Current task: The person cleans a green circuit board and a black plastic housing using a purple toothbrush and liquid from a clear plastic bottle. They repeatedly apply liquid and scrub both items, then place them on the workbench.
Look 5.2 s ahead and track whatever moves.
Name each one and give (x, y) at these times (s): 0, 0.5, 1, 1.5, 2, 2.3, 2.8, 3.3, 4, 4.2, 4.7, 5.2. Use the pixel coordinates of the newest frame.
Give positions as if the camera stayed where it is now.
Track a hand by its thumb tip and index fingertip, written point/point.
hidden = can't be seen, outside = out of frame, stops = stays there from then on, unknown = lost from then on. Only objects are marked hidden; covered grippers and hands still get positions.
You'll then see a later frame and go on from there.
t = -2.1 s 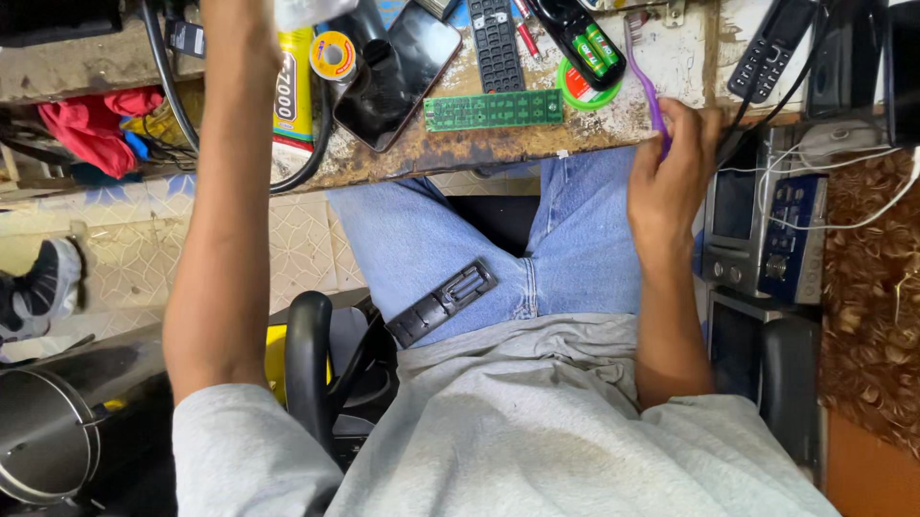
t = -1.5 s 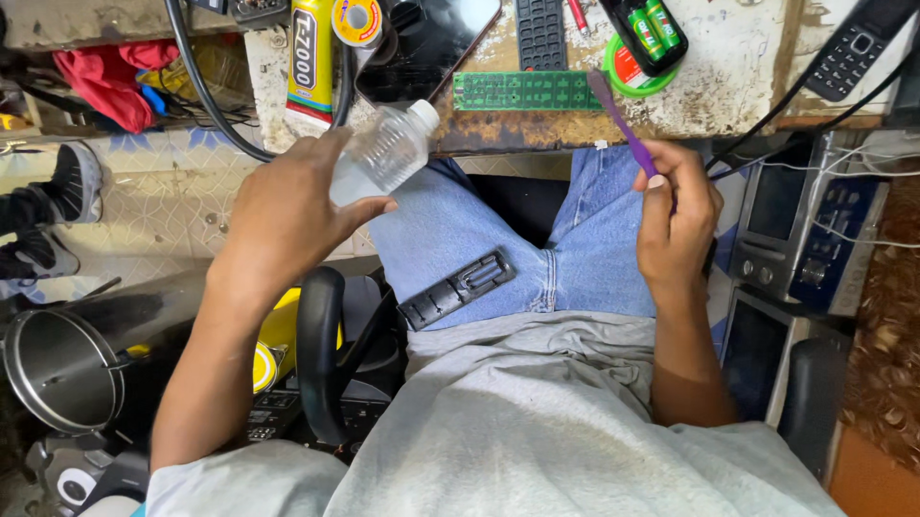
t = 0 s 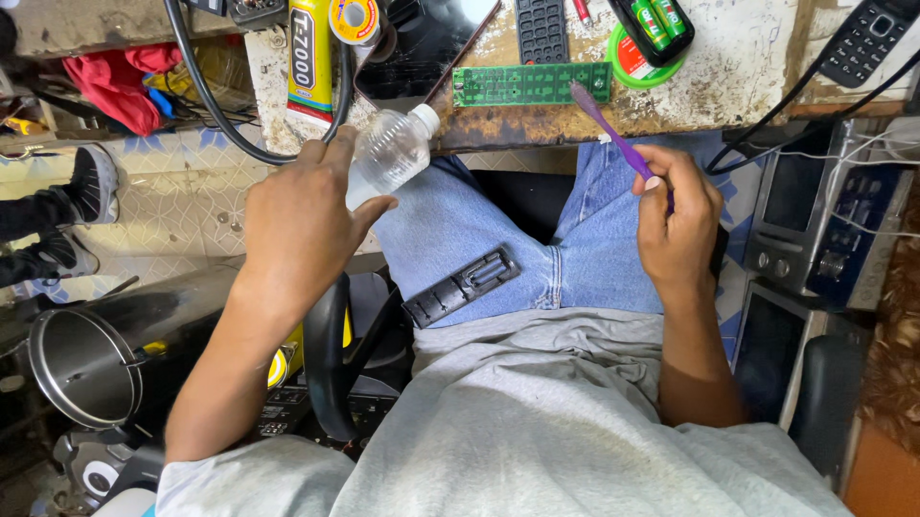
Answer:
clear plastic bottle: (382, 158) (390, 161) (425, 154) (479, 141) (534, 137) (544, 126) (530, 118) (497, 125) (452, 136) (438, 139) (413, 146) (431, 165)
purple toothbrush: (624, 146) (630, 146) (649, 145) (662, 146) (677, 144) (684, 145) (683, 144) (680, 147) (674, 148) stops
left hand: (393, 203)/(346, 130) (400, 207)/(354, 133) (431, 202)/(390, 123) (476, 192)/(453, 100) (515, 189)/(504, 104) (525, 183)/(511, 94) (513, 175)/(492, 87) (485, 182)/(458, 99) (451, 188)/(411, 111) (441, 191)/(397, 117) (420, 198)/(368, 128) (441, 214)/(391, 139)
right hand: (659, 184)/(636, 153) (664, 183)/(642, 152) (681, 183)/(659, 153) (694, 182)/(674, 152) (707, 178)/(686, 150) (712, 180)/(692, 150) (715, 180)/(694, 153) (711, 180)/(690, 153) (704, 182)/(683, 153) stops

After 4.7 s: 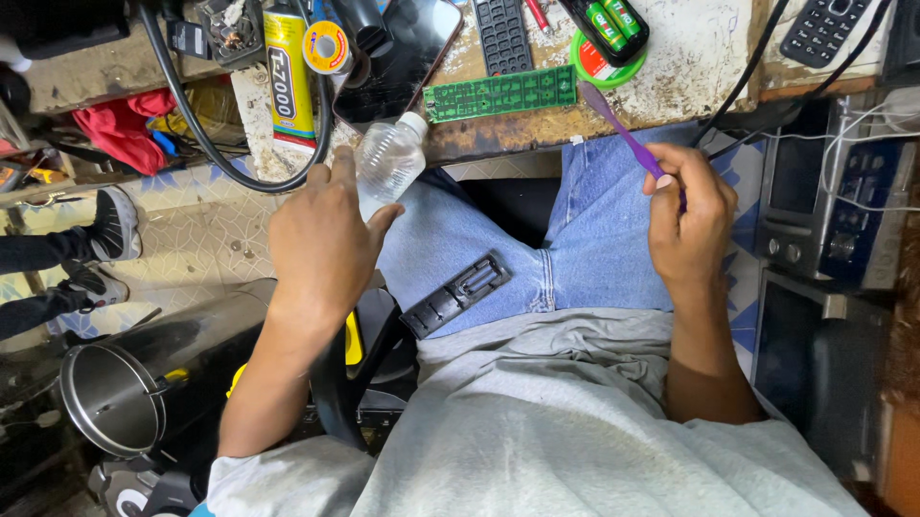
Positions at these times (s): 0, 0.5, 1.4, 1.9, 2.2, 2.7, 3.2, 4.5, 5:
clear plastic bottle: (387, 165) (404, 181) (465, 161) (518, 157) (589, 181) (731, 75) (737, 35) stops
purple toothbrush: (634, 145) (635, 146) (647, 144) (660, 144) (647, 192) (768, 121) (770, 102) (538, 146) (575, 112)
green circuit board: (500, 93) (500, 93) (500, 93) (500, 93) (500, 93) (499, 99) (494, 106) (497, 134) (501, 133)
left hand: (398, 214)/(342, 152) (419, 228)/(364, 160) (469, 214)/(426, 141) (523, 214)/(482, 136) (599, 233)/(561, 148) (481, 135)/(437, 76) (461, 146)/(429, 117) (464, 183)/(439, 156) (468, 182)/(441, 154)
right hand: (668, 175)/(646, 148) (669, 175)/(646, 150) (682, 176)/(660, 148) (688, 177)/(668, 147) (605, 208)/(613, 172) (683, 105)/(768, 68) (725, 121)/(778, 78) (587, 183)/(555, 149) (604, 166)/(573, 123)

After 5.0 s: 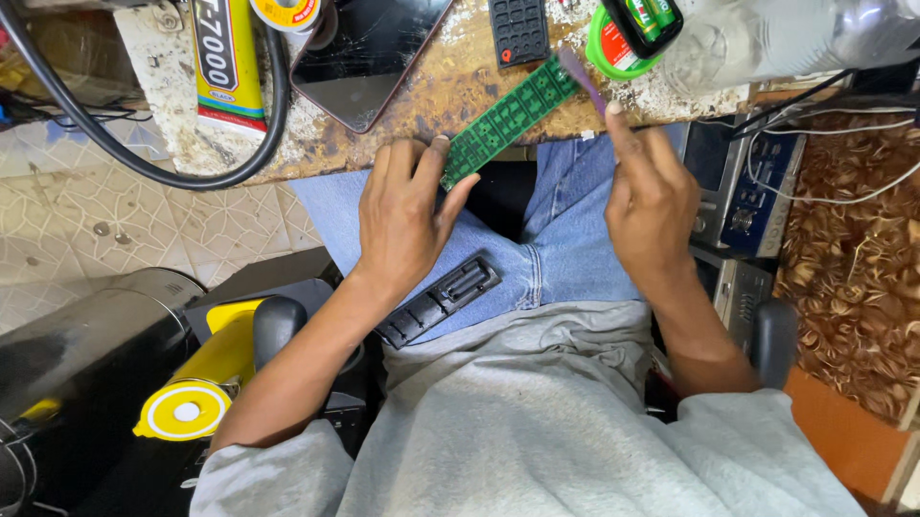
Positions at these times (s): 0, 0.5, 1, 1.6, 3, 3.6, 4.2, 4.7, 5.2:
purple toothbrush: (598, 102) (603, 103) (514, 167) (555, 115) (552, 120) (542, 150) (578, 125) (577, 123) (547, 155)
green circuit board: (510, 119) (509, 118) (502, 115) (506, 105) (510, 103) stops
left hand: (475, 177)/(445, 143) (475, 176)/(445, 145) (475, 165)/(441, 135) (474, 168)/(433, 122) (465, 170)/(433, 133) stops
right hand: (622, 163)/(600, 116) (625, 164)/(604, 122) (558, 200)/(541, 165) (584, 168)/(565, 126) (571, 174)/(550, 135) (567, 207)/(546, 169) (594, 185)/(576, 145) (606, 177)/(587, 135) (589, 194)/(565, 155)

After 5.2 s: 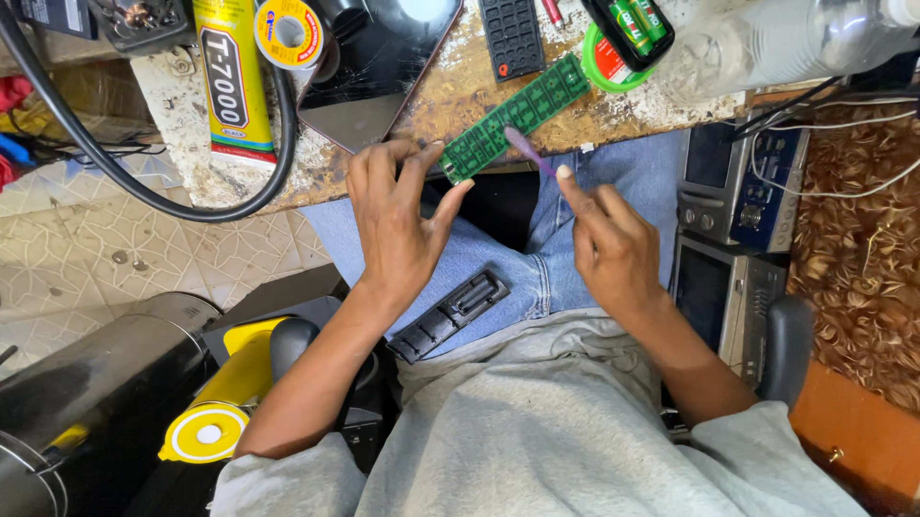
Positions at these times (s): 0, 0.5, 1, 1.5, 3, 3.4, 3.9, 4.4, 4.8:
purple toothbrush: (548, 168) (605, 114) (606, 107) (516, 175) (516, 155) (535, 167) (548, 174) (521, 194) (521, 207)
right hand: (592, 203)/(566, 167) (627, 167)/(610, 125) (626, 166)/(607, 123) (561, 211)/(536, 175) (534, 205)/(514, 169) (550, 218)/(534, 183) (567, 226)/(555, 187) (555, 232)/(538, 199) (553, 241)/(533, 209)

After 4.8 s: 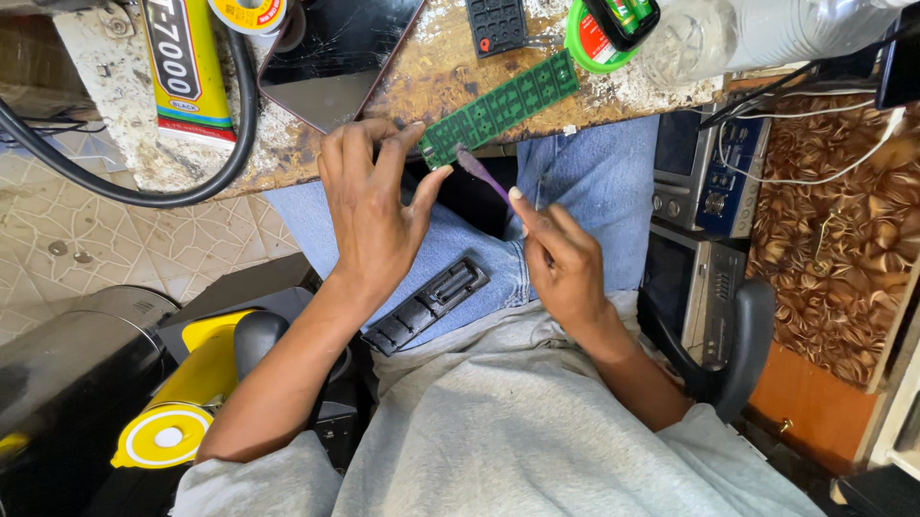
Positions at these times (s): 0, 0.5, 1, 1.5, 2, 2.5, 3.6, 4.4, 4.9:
purple toothbrush: (503, 191) (546, 152) (567, 124) (561, 123) (556, 135) (592, 119) (515, 182) (579, 120) (573, 117)
right hand: (536, 226)/(517, 193) (555, 205)/(544, 165) (576, 174)/(568, 135) (579, 170)/(574, 131) (575, 179)/(570, 139) (600, 171)/(597, 133) (550, 217)/(530, 184) (592, 172)/(581, 130) (592, 162)/(578, 121)

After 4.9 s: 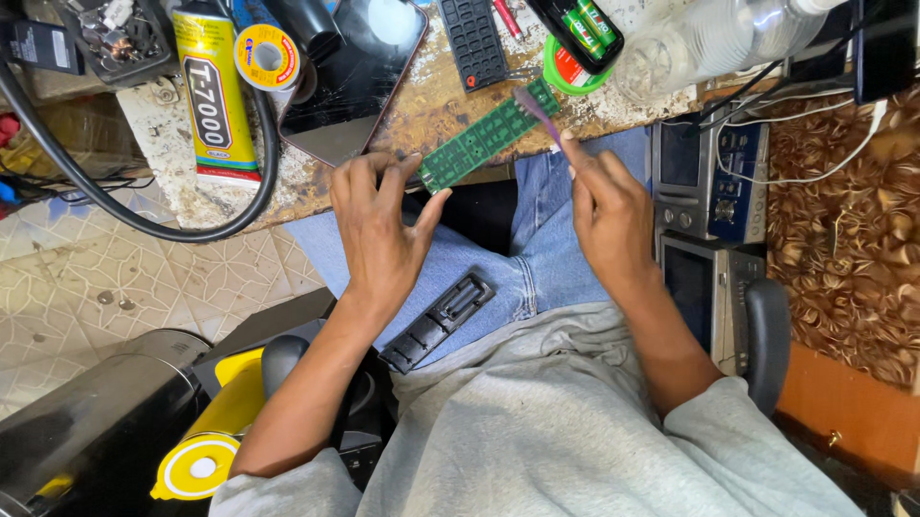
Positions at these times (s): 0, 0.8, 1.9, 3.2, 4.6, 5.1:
purple toothbrush: (556, 136) (575, 119) (510, 200) (521, 186) (506, 188) (530, 183)
green circuit board: (487, 135) (491, 135) (485, 139) (433, 206) (452, 222) (455, 225)
left hand: (446, 193)/(418, 162) (448, 195)/(419, 164) (444, 194)/(417, 164) (460, 201)/(477, 205) (466, 206)/(481, 227) (470, 210)/(483, 232)
right hand: (579, 175)/(561, 140) (594, 161)/(581, 121) (529, 227)/(512, 189) (515, 216)/(508, 198) (517, 203)/(512, 194) (540, 205)/(535, 193)

